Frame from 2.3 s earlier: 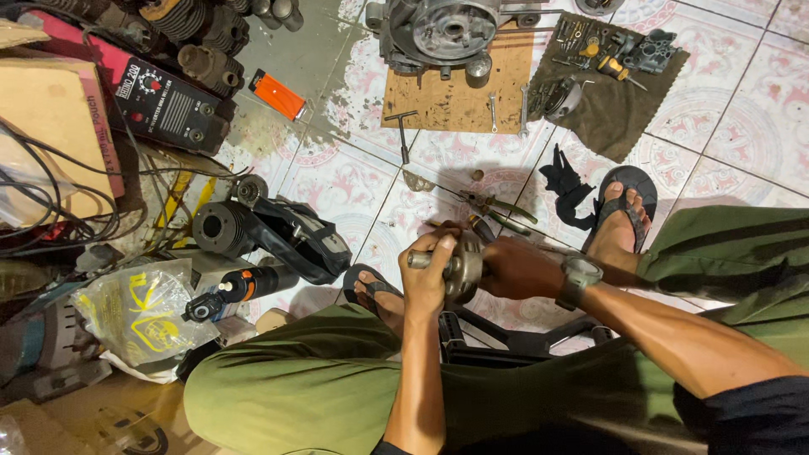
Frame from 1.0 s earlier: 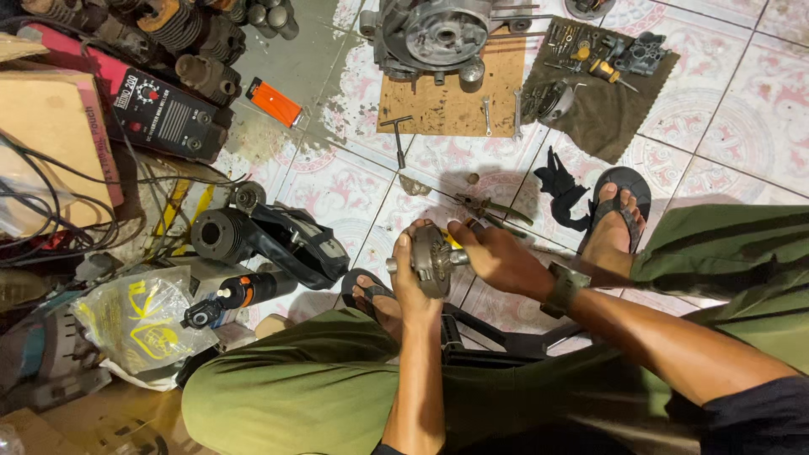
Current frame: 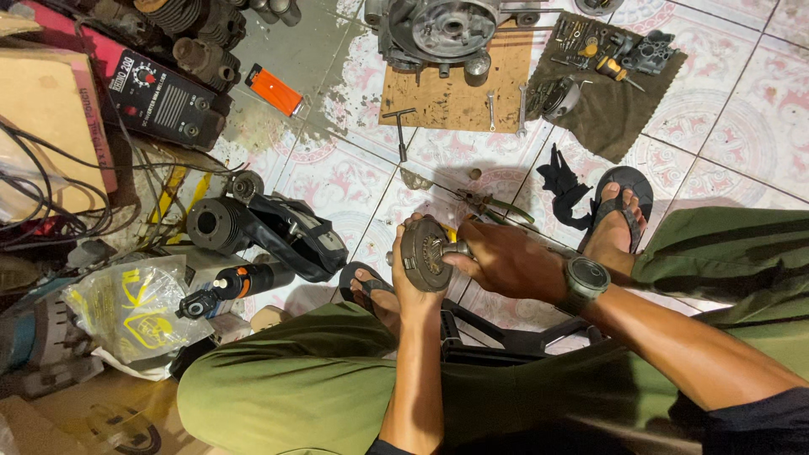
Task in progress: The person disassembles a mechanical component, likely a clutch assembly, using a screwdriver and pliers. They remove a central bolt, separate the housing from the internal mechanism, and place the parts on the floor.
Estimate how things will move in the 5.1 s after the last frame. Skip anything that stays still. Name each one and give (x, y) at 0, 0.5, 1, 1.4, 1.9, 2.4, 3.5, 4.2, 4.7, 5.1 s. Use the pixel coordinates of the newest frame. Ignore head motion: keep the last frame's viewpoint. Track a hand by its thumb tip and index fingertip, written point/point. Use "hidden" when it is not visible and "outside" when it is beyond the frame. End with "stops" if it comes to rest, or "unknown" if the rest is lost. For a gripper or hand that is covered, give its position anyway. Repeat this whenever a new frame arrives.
round metal clutch assembly: (425, 255) (424, 255) (418, 256) (420, 258) (419, 258) (418, 258) (418, 260) (429, 257) (459, 226) (444, 201)
steel shaft tool with cross handle: hidden hidden hidden hidden hidden hidden hidden hidden (404, 248) (328, 261)
left hand: (402, 236)/(412, 231) (398, 235)/(408, 231) (394, 237)/(402, 229) (395, 237)/(403, 228) (395, 236)/(404, 227) (393, 236)/(404, 226) (394, 237)/(405, 227) (396, 237)/(409, 227) (371, 237)/(385, 225) (290, 263)/(318, 236)
right hand: (450, 263)/(462, 249) (450, 265)/(459, 246) (443, 277)/(451, 247) (446, 271)/(446, 243) (442, 274)/(445, 241) (453, 281)/(448, 246) (445, 276)/(447, 249) (444, 280)/(444, 240) (475, 224)/(460, 224) (453, 188)/(444, 202)

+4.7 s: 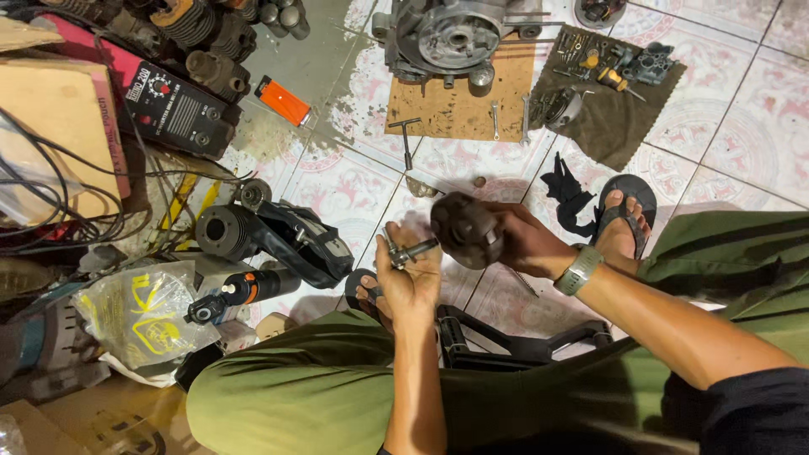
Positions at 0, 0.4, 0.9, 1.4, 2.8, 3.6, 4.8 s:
round metal clutch assembly: (465, 230) (450, 205) (408, 202) (412, 204) (418, 203) stops
steel shaft tool with cross handle: (411, 252) (336, 264) (340, 269) (351, 279) (365, 256) (401, 229) (401, 240)
threaded steel sleeve nut: hidden hidden hidden hidden (425, 230) (463, 225) (453, 229)
left hand: (379, 241)/(393, 230) (300, 265)/(327, 239) (305, 278)/(327, 253) (321, 284)/(338, 264) (324, 261)/(342, 242) (349, 226)/(382, 218) (380, 241)/(375, 221)
right hand: (481, 227)/(466, 228) (459, 193)/(451, 207) (405, 217)/(408, 194) (419, 220)/(417, 201) (431, 248)/(419, 230) (456, 234)/(445, 221) (452, 233)/(443, 226)

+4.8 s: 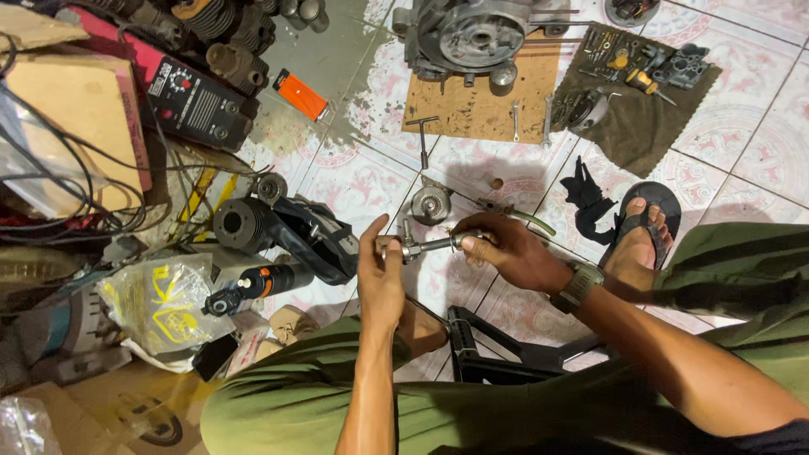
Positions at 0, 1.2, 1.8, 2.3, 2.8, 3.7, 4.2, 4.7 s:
steel shaft tool with cross handle: (412, 248) (401, 301) (421, 299) (433, 294) (454, 286) (452, 292) (436, 294) (430, 269)
threaded steel sleeve nut: (465, 240) (447, 274) (470, 267) (490, 263) (514, 257) (510, 269) (498, 281) (492, 262)
left hand: (391, 249)/(386, 228) (365, 315)/(367, 299) (395, 309)/(395, 296) (408, 299)/(407, 285) (428, 292)/(427, 275) (430, 303)/(405, 262) (402, 283)/(403, 274) (402, 273)/(418, 278)
right hand: (464, 245)/(455, 236) (457, 281)/(441, 277) (475, 275)/(458, 270) (494, 271)/(475, 268) (515, 263)/(494, 257) (524, 268)/(502, 259) (504, 287)/(484, 272) (496, 267)/(483, 255)

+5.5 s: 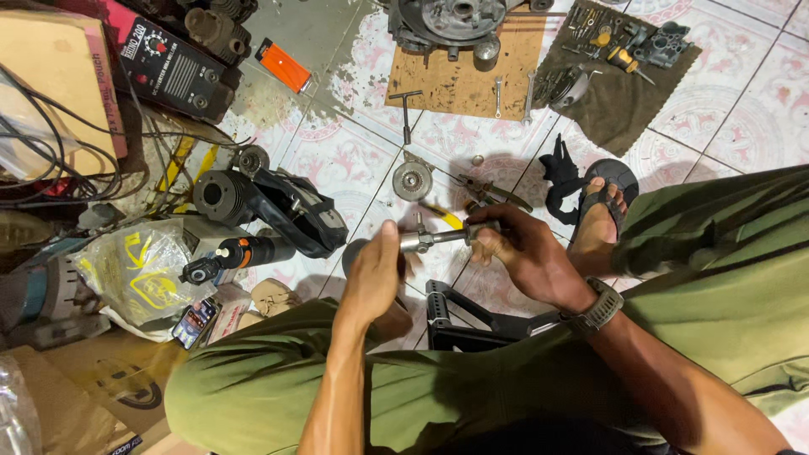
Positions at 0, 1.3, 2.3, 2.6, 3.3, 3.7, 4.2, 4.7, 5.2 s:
steel shaft tool with cross handle: (426, 239) (447, 225) (434, 187) (443, 188) (449, 187) (453, 181) (448, 182) (453, 182) (448, 186)
threaded steel sleeve nut: (480, 230) (493, 212) (481, 169) (491, 173) stops
left hand: (399, 232)/(418, 263) (426, 214)/(446, 240) (398, 178)/(424, 196) (412, 170)/(438, 184) (422, 184)/(432, 195) (419, 180)/(438, 182) (427, 185)/(432, 184) (430, 187)/(438, 192) (421, 177)/(437, 190)
right hand: (481, 235)/(471, 224) (493, 224)/(483, 208) (478, 175)/(470, 164) (489, 183)/(481, 170) stops

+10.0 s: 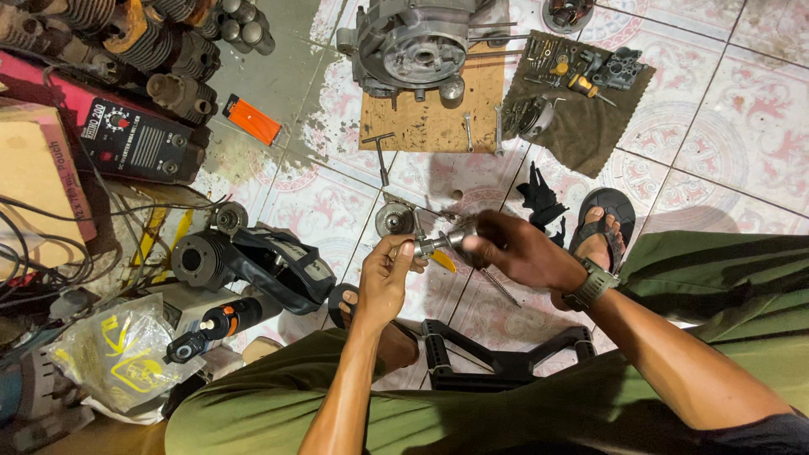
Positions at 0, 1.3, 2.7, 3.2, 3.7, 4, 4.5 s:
steel shaft tool with cross handle: (429, 244) (428, 249) (335, 214) (333, 217) (329, 217) (321, 210) (349, 213)
threaded steel sleeve nut: (461, 235) (465, 241) hidden hidden (345, 214) (345, 202) (373, 210)
small metal ring nut: (456, 193) (456, 193) (456, 193) (456, 193) (448, 194) (430, 198) (388, 208)
left hand: (409, 253)/(417, 245) (413, 255)/(420, 246) (338, 220)/(330, 222) (336, 224)/(328, 221) (334, 222)/(329, 221) (319, 215)/(321, 210) (346, 217)/(349, 210)
right hand: (461, 252)/(462, 238) (461, 259)/(456, 238) (484, 211)/(490, 205) (459, 209)/(456, 193) (448, 205)/(450, 195) (407, 194)/(396, 202) (385, 213)/(387, 207)

